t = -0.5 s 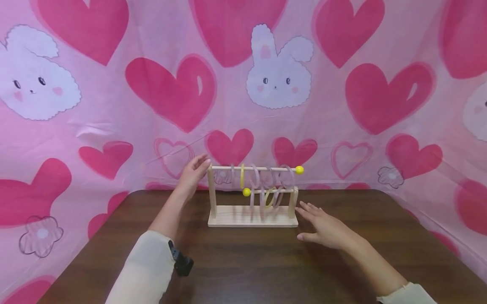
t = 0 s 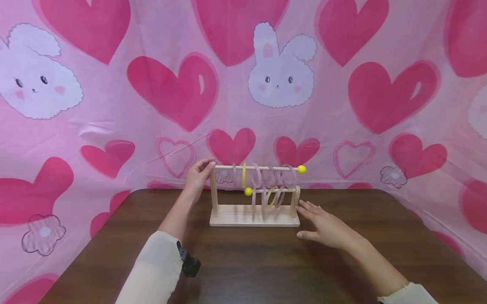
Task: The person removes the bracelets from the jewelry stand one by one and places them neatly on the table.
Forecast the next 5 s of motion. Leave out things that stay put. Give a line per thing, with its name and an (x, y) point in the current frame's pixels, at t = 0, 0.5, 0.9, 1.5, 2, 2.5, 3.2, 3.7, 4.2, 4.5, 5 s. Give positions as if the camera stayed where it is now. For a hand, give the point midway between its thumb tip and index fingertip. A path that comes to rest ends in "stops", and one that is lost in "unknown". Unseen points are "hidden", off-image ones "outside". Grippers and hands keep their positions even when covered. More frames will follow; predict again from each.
right hand: (298, 223) (298, 215) (301, 203) (296, 186) (294, 183) (293, 184) (293, 182) (294, 181) (296, 180) stops

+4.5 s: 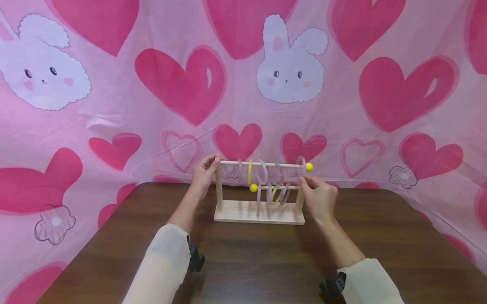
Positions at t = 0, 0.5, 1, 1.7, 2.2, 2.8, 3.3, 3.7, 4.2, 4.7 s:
translucent lilac bangle: (301, 168) (303, 168) (309, 168) (317, 168) (320, 163) (312, 155) (300, 157) (291, 161) (283, 168) (276, 177)
right hand: (304, 177) (306, 177) (309, 177) (316, 176) (320, 170) (313, 168) (306, 169) (303, 170) (296, 174) (288, 181)

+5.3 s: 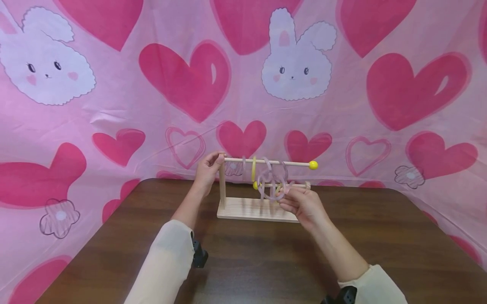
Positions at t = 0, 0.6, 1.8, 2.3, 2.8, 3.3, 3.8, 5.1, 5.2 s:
translucent lilac bangle: (272, 185) (264, 193) (252, 215) (250, 224) (247, 235) (244, 242) (243, 246) stops
right hand: (285, 191) (276, 201) (264, 219) (262, 226) (258, 234) (256, 240) stops

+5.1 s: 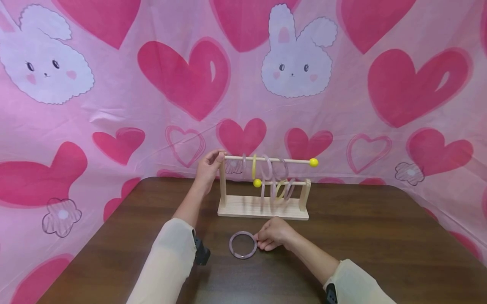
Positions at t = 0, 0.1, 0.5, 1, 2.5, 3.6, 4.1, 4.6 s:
right hand: (256, 242) (255, 242) (255, 240) (259, 225) (272, 196) (271, 186) (283, 176) (287, 168)

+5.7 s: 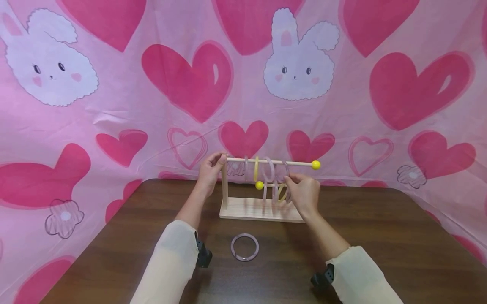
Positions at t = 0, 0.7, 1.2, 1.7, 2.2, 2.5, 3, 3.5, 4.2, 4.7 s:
translucent lilac bangle: (283, 171) (283, 169) (285, 168) (289, 167) (293, 167) (296, 166) (299, 167) (303, 166) (310, 166) (315, 166)
right hand: (286, 176) (288, 174) (288, 174) (293, 174) (297, 174) (300, 174) (302, 174) (306, 173) (313, 173) (318, 172)

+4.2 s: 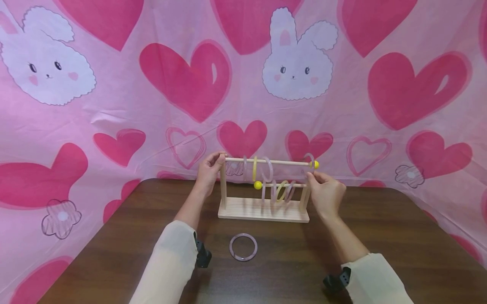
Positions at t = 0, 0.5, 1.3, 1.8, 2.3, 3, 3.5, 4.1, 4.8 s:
translucent lilac bangle: (308, 165) (313, 166) (326, 165) (331, 162) (323, 160) (309, 166) (302, 172) (292, 184) (284, 195)
right hand: (312, 172) (317, 172) (331, 171) (336, 168) (333, 167) (321, 171) (315, 178) (303, 188) (297, 198)

